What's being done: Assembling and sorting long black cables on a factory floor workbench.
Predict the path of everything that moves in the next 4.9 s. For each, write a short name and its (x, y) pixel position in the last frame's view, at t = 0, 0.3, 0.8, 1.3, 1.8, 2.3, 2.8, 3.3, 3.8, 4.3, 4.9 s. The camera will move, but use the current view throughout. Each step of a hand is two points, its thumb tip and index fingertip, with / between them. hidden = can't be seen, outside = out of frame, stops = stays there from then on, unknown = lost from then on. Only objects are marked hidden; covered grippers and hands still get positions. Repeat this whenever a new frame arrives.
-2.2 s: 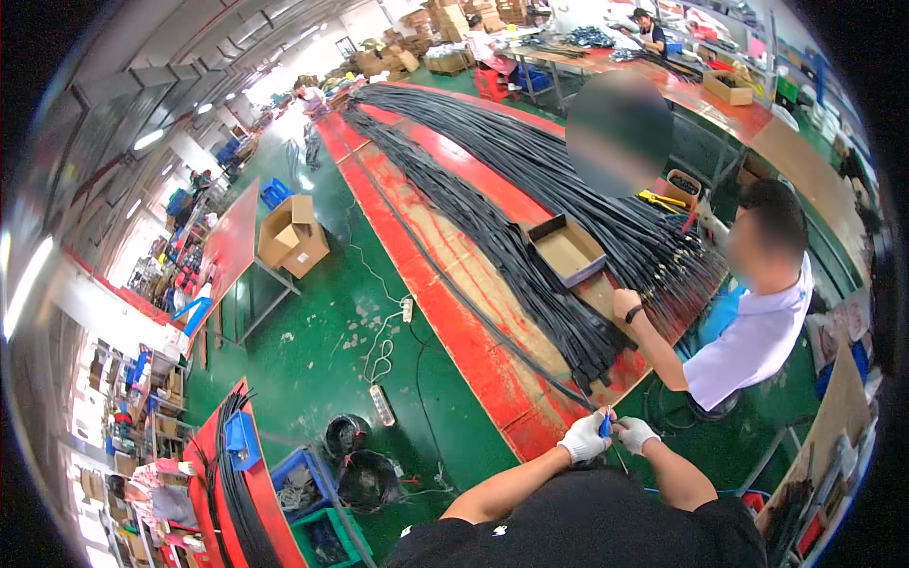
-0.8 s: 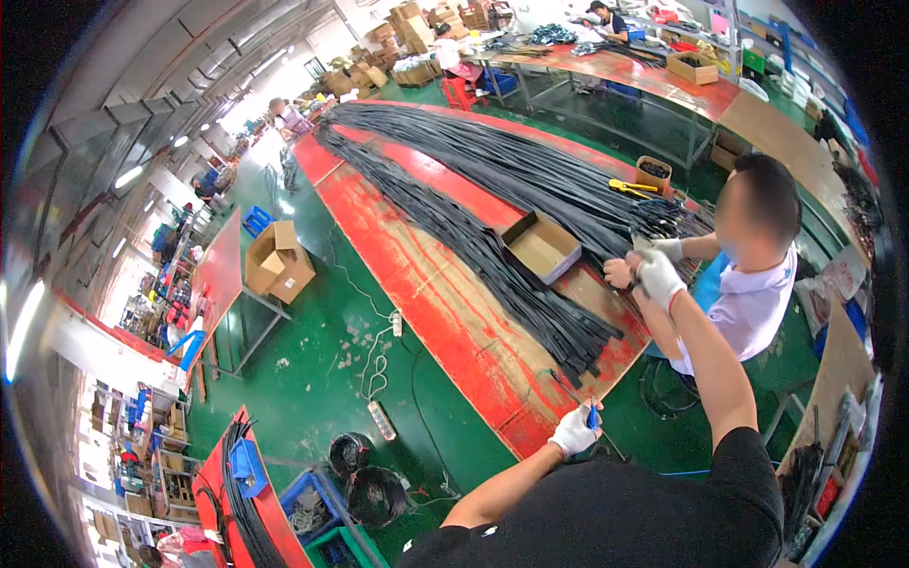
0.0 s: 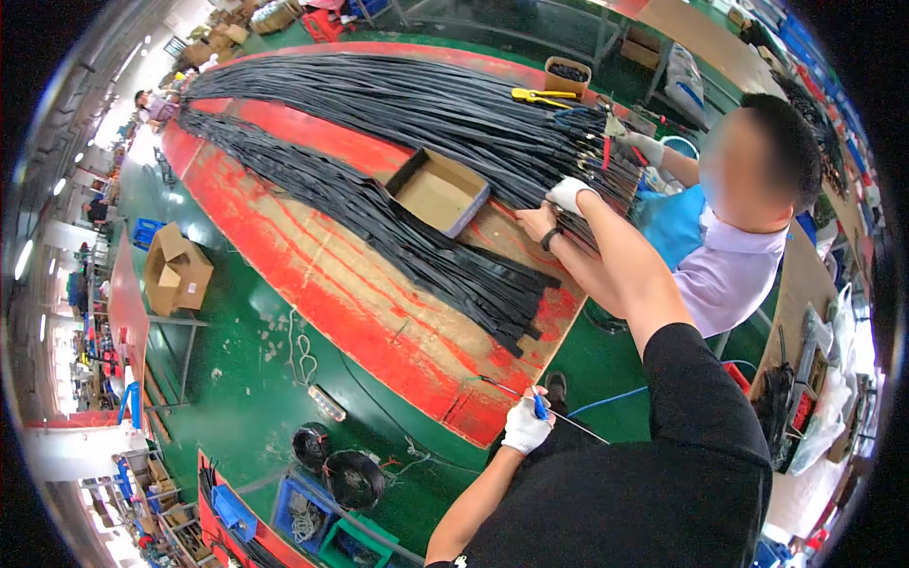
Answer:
blue air blow gun with hose: (540, 406) (542, 403) (559, 389) (503, 388) (455, 311) (468, 279) (437, 295) (411, 371) (448, 363) (438, 359) (474, 388)
long flat black sleeve: hidden hidden hidden hidden hidden hidden (375, 238) (296, 253) (309, 253) (315, 273) (313, 292)
thin black-tipped threading wire: (568, 420) (576, 422) (566, 406) (632, 409) (622, 406) (611, 403) (601, 400) (561, 409) (561, 419) (558, 415) hidden
left hand: (551, 413)/(542, 392) (551, 409)/(543, 392) (563, 398)/(558, 377) (516, 392)/(501, 370) (463, 302)/(444, 280) (472, 268)/(461, 264) (443, 285)/(422, 267) (399, 352)/(386, 349) (456, 355)/(444, 340) (441, 346)/(426, 333) (477, 377)/(455, 369)
right hand: (547, 197)/(555, 198) (557, 190)/(565, 190) (484, 369)/(485, 369) (502, 296)/(512, 290) (491, 296)/(500, 280) (494, 290)/(501, 286) (487, 333)/(492, 330) (477, 381)/(480, 377) (480, 393)/(484, 390) (479, 391)/(487, 381) (493, 392)/(499, 386)

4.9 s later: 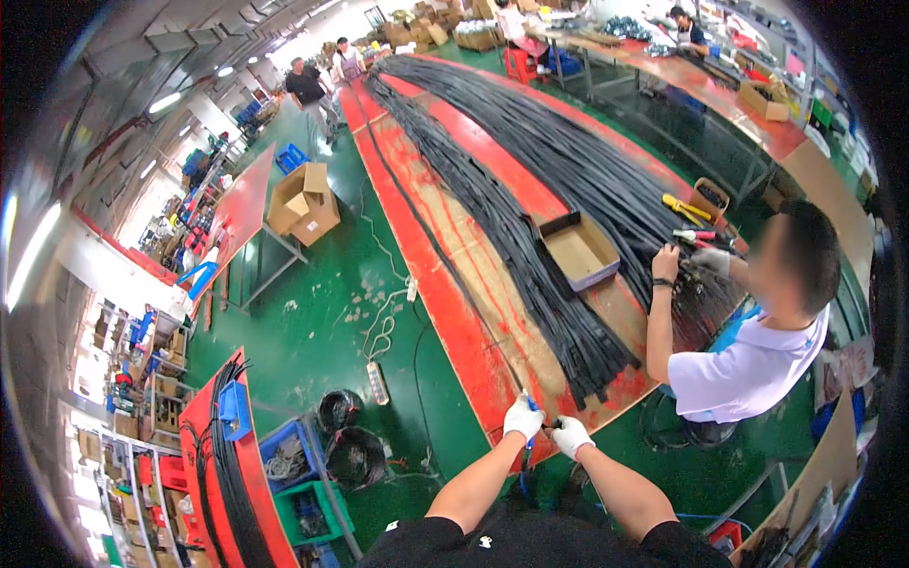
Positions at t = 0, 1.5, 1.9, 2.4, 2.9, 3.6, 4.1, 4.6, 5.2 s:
blue air blow gun with hose: (533, 420) (522, 431) (510, 423) (513, 423) (513, 423) (525, 435) (532, 437) stops
long flat black sleeve: (452, 273) (498, 324) (518, 350) (524, 359) (524, 359) (533, 374) stops
thin black-tipped threading wire: hidden (613, 533) (593, 525) (584, 518) (586, 520) (583, 517) (585, 518) (582, 514) (571, 531)
left hand: (541, 412)/(526, 398) (522, 438)/(521, 413) (513, 431)/(521, 412) (514, 430)/(523, 410) (514, 431)/(522, 412) (529, 443)/(537, 423) stops
right hand: (546, 432)/(552, 431) (557, 482)/(556, 479) (546, 480)/(544, 477) (548, 479)/(546, 477) (548, 479)/(546, 477) (552, 476)/(547, 469) (554, 474)/(551, 469) (552, 469)/(550, 466) (587, 553)/(588, 557)

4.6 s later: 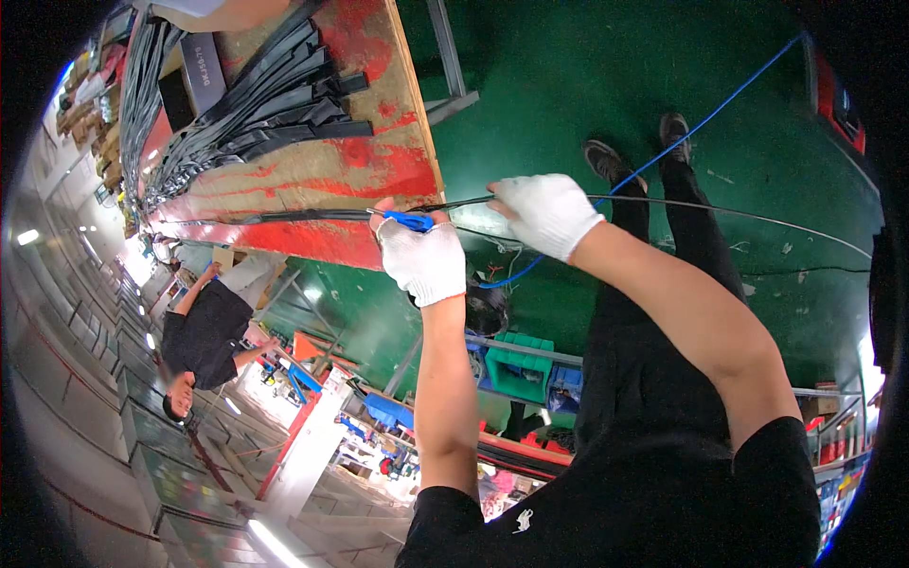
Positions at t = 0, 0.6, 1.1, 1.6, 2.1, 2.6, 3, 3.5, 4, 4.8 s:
blue air blow gun with hose: (412, 222) (415, 218) (462, 217) (492, 270) (498, 230) (485, 226) (465, 224) (457, 248) (499, 245) (524, 267)
long flat black sleeve: (291, 216) (282, 215) (302, 223) (304, 241) (305, 228) (303, 225) (274, 240) (248, 260) (253, 244) (247, 260)
thin black-tipped threading wire: (632, 199) (654, 227) (661, 228) (640, 233) (631, 224) (630, 224) (616, 211) (715, 227) (740, 244) (758, 248)
left hand: (427, 217)/(389, 204) (430, 216)/(397, 202) (473, 214)/(433, 199) (493, 247)/(434, 249) (515, 237)/(441, 229) (501, 231)/(425, 229) (484, 231)/(412, 221) (462, 211)/(410, 214) (500, 218)/(449, 206) (535, 243)/(482, 221)
right hand: (498, 205)/(499, 197) (710, 243)/(718, 245) (694, 235)/(705, 240) (676, 239)/(687, 253) (666, 230)/(678, 244) (665, 231)/(677, 244) (673, 224)/(677, 227) (775, 261)/(776, 258) (804, 280)/(802, 277) (819, 284)/(818, 282)

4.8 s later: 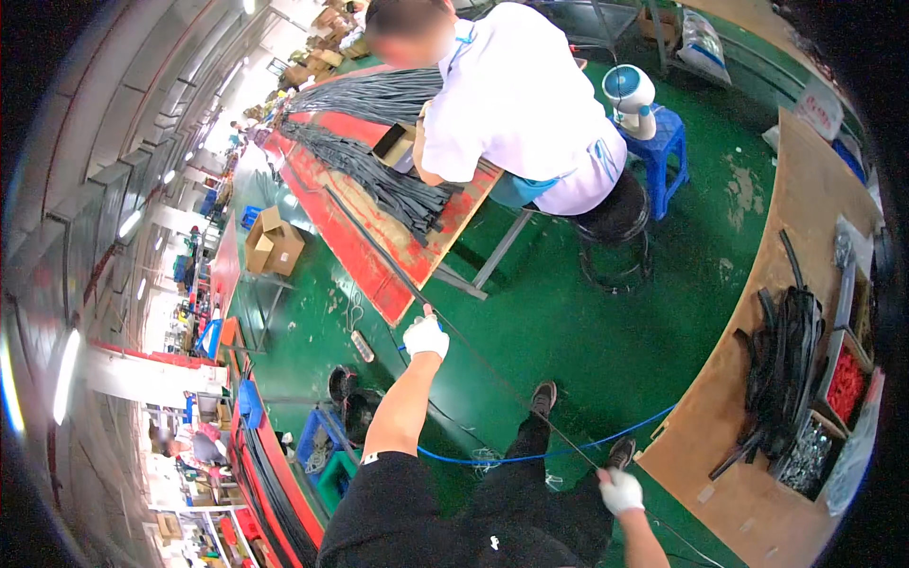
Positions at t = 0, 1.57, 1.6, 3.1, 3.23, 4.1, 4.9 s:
blue air blow gun with hose: (422, 338) (427, 357) (428, 356) (455, 370) (450, 355) (432, 355) (444, 355)
long flat black sleeve: (358, 227) (347, 242) (346, 242) (343, 245) (345, 234) (341, 241) (322, 230)
thin black-tipped threading wire: (554, 427) (548, 439) (555, 445) (564, 429) (526, 395) (524, 414) (554, 410)
left hand: (435, 331)/(425, 307) (444, 347)/(430, 325) (441, 345)/(426, 324) (465, 364)/(456, 340) (457, 350)/(445, 328) (438, 341)/(429, 325) (453, 345)/(448, 320)
right hand: (601, 473)/(606, 482) (594, 481)/(594, 486) (601, 487)/(601, 493) (607, 472)/(611, 477) (563, 433)/(568, 437) (619, 514)/(625, 511) (620, 496)/(624, 502)

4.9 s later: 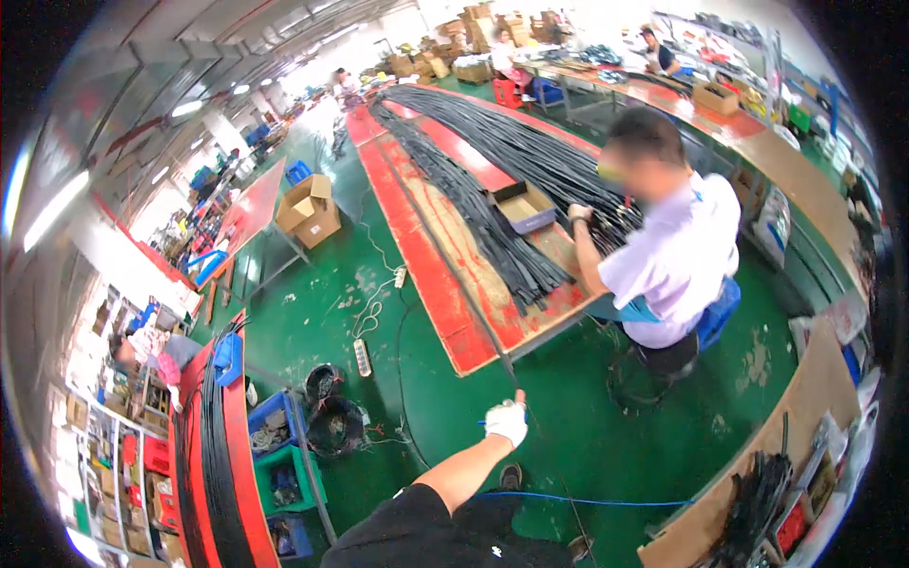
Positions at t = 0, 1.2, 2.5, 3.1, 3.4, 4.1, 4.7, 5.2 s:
blue air blow gun with hose: (501, 420) (503, 389) (504, 390) hidden hidden hidden hidden (497, 349)
long flat black sleeve: (436, 248) (408, 218) (417, 218) (426, 215) (426, 212) (428, 223) (422, 215) (446, 245)
thin black-tipped threading wire: (568, 497) (541, 382) (529, 371) hidden hidden hidden hidden hidden
left hand: (515, 416)/(518, 392) (519, 382)/(519, 361) (524, 383)/(520, 360) (514, 379)/(512, 352) (507, 369)/(496, 339) (496, 365)/(484, 334) (498, 366)/(486, 333) (497, 355)/(485, 331)
right hand: outside (543, 391)/(542, 398) (528, 372)/(529, 377) (518, 366)/(515, 369) (507, 351)/(507, 352) (490, 344)/(494, 351) (494, 345)/(496, 352) (497, 339)/(498, 345)

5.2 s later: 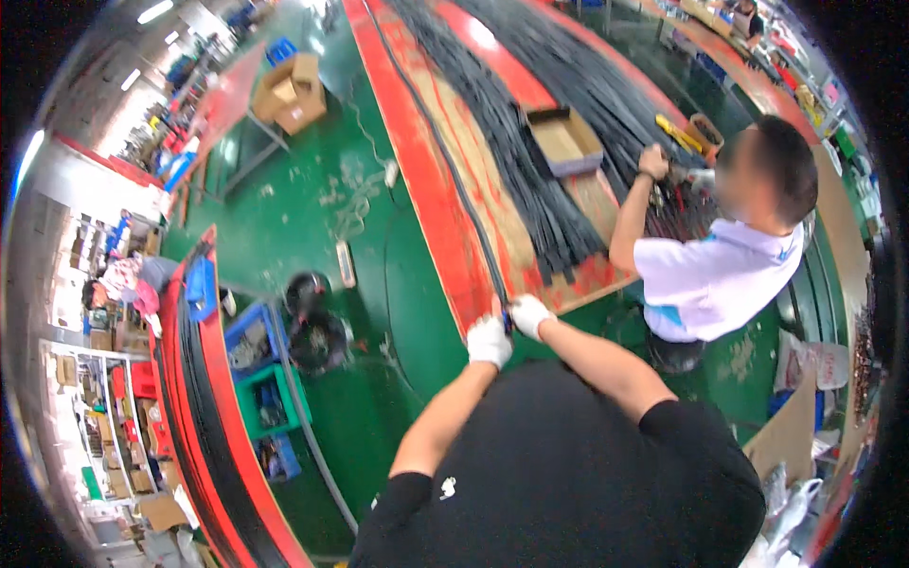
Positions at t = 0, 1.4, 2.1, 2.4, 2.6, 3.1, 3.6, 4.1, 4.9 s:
blue air blow gun with hose: (506, 324) (489, 330) (499, 329) (501, 329) (501, 328) (495, 328) hidden hidden (487, 331)
long flat black sleeve: (457, 185) (423, 138) (429, 136) (431, 135) (430, 135) (426, 138) (432, 136) (434, 143) (430, 152)
right hand: (505, 310)/(505, 313) (491, 312)/(488, 314) (497, 312)/(495, 317) (499, 312)/(496, 315) (500, 313)/(496, 316) (494, 312)/(490, 315) (498, 307)/(495, 311) (500, 309)/(495, 315) (526, 378)/(529, 382)

